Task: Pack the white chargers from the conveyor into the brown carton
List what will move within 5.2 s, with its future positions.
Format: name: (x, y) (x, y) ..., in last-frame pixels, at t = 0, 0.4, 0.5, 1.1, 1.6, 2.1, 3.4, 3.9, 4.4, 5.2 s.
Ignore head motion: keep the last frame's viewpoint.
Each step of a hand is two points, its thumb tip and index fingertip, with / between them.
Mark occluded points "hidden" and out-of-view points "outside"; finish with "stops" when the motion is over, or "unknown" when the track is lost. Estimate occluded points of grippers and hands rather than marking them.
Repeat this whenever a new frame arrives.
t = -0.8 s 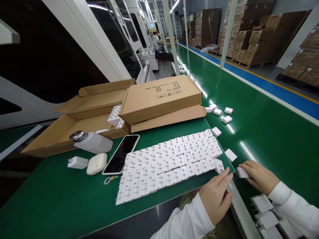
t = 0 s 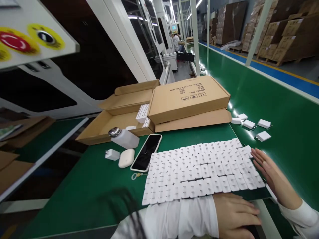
block of white chargers: (200, 171) (199, 165) (198, 163) (193, 156) (196, 157) (197, 155) (195, 163) stops
handful of white chargers: hidden hidden hidden hidden hidden hidden (295, 207) (310, 224) outside (191, 186)
handful of white chargers: hidden hidden hidden hidden hidden hidden (297, 237) outside outside (207, 183)
right hand: (264, 162)/(256, 150) (249, 153)/(241, 145) (248, 151)/(240, 145) (242, 142)/(235, 137) (255, 142)/(239, 137) (247, 140)/(235, 136) outside/(294, 229) outside outside (216, 196)/(210, 176)

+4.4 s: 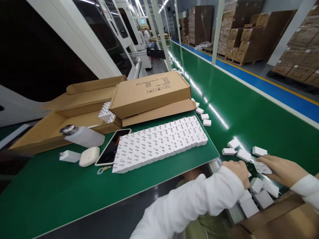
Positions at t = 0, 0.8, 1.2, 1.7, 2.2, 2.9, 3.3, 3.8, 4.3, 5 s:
handful of white chargers: (248, 175) (157, 162) stops
handful of white chargers: (262, 167) (171, 157) stops
handful of white chargers: hidden (253, 163) (272, 172) (258, 170) (288, 164) (292, 164) (278, 167) (201, 155) (179, 155) (174, 155)
handful of white chargers: hidden hidden (242, 170) (244, 159) (257, 170) (245, 156) (226, 150) (189, 202) (148, 167) (136, 170)
left hand: (241, 180)/(236, 167) (157, 170)/(147, 162) (239, 176)/(239, 169) (243, 158)/(241, 145) (264, 178)/(250, 165) (250, 160)/(248, 157) (234, 159)/(236, 158) (187, 225)/(192, 192) (142, 174)/(148, 165) (145, 177)/(130, 170)
right hand: (260, 169)/(255, 161) (177, 164)/(171, 149) (279, 175)/(267, 165) (256, 173)/(253, 167) (283, 163)/(282, 161) (287, 159)/(279, 157) (273, 162)/(267, 157) (218, 158)/(207, 157) (191, 151)/(190, 151) (194, 152)/(189, 151)

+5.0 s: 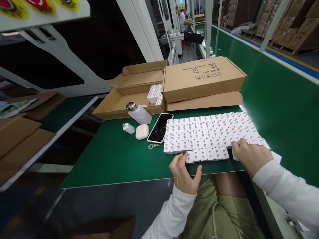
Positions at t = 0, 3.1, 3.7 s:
white charger: hidden (187, 172) (177, 158)
pair of white chargers: hidden (282, 162) (253, 154)
left hand: (197, 166)/(188, 156) (187, 177)/(190, 165) (181, 163)/(159, 154)
right hand: (254, 156)/(241, 152) (282, 170)/(276, 157) (249, 160)/(255, 153)

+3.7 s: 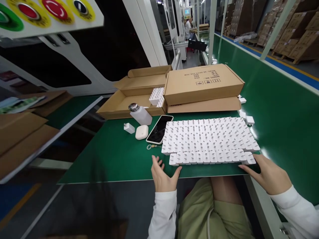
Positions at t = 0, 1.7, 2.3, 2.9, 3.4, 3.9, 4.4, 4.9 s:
white charger: hidden (277, 182) (249, 155) hidden hidden hidden hidden hidden
white charger: hidden outside (251, 156) hidden hidden hidden hidden hidden
white charger: hidden (317, 152) (317, 152) (288, 151) hidden hidden hidden hidden
handful of white chargers: hidden hidden hidden hidden (306, 233) outside (308, 228) (302, 195)
left hand: (177, 164)/(156, 154) (273, 188)/(272, 180) (246, 159)/(252, 154) (247, 173)/(257, 171) (245, 172)/(254, 170) outside/(296, 234) (286, 222)/(290, 213) (292, 198)/(283, 185)
right hand: (244, 165)/(251, 158) outside (254, 167)/(256, 153) (275, 159)/(277, 153) (284, 169)/(280, 154) outside outside outside

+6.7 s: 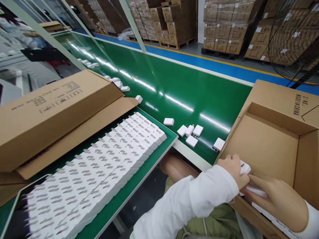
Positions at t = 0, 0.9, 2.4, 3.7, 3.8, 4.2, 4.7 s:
handful of white chargers: (244, 169) (255, 194) (246, 185) (238, 181) (237, 181) (235, 181) hidden
handful of white chargers: hidden (240, 169) (269, 173) (253, 193) (252, 197) (252, 197) hidden
left hand: (244, 175)/(239, 164) (259, 209)/(265, 191) (247, 192)/(247, 182) unknown

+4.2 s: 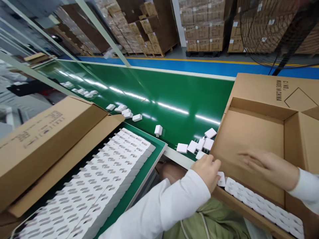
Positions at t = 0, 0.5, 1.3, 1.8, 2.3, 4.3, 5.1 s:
white charger: hidden hidden (229, 160) (209, 169) (206, 170) hidden hidden
white charger: (182, 148) (182, 148) (186, 146) (174, 154) (175, 158) hidden hidden
white charger: hidden hidden hidden hidden hidden (205, 145) (208, 152)
left hand: (219, 176)/(217, 169) (197, 159)/(202, 156) (186, 150)/(186, 141) (179, 155)/(176, 148) (178, 164)/(176, 152) (232, 170)/(241, 159) (187, 141)/(198, 146)
right hand: (241, 160)/(233, 155) (213, 137)/(203, 134) (232, 152)/(225, 151) (211, 173)/(214, 166) (214, 168)/(213, 164) (255, 153)/(244, 145) (214, 154)/(204, 147)

